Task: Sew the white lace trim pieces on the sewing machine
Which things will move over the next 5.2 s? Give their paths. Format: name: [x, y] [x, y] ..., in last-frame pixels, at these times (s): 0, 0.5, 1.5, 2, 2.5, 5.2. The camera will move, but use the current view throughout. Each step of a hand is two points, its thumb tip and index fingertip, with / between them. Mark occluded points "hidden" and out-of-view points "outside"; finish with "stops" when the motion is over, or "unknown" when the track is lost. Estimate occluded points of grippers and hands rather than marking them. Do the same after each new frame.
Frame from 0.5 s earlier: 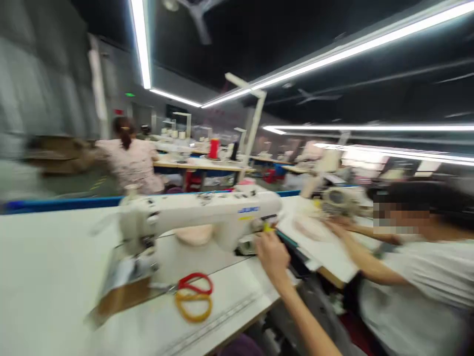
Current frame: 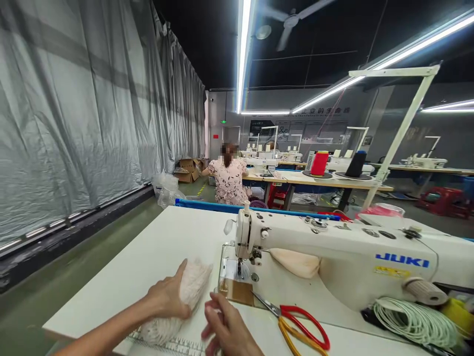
stack of white lace pieces: hidden [188, 308] [179, 302] [177, 298] [172, 291] hidden
right hand: [209, 305]/[205, 299] [211, 288]/[200, 291] [198, 290]/[195, 278] [199, 273]/[197, 259] [171, 337]/[165, 307] unknown

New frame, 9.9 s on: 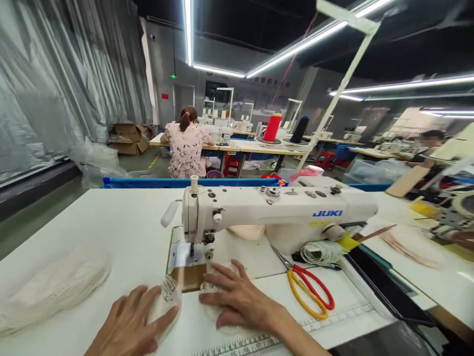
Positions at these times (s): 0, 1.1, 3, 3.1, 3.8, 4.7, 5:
white lace piece: hidden [158, 297] outside outside outside outside outside
white lace piece: [216, 300] [214, 288] outside outside outside outside outside
right hand: [214, 327]/[201, 300] [215, 328]/[203, 302] outside outside outside outside outside

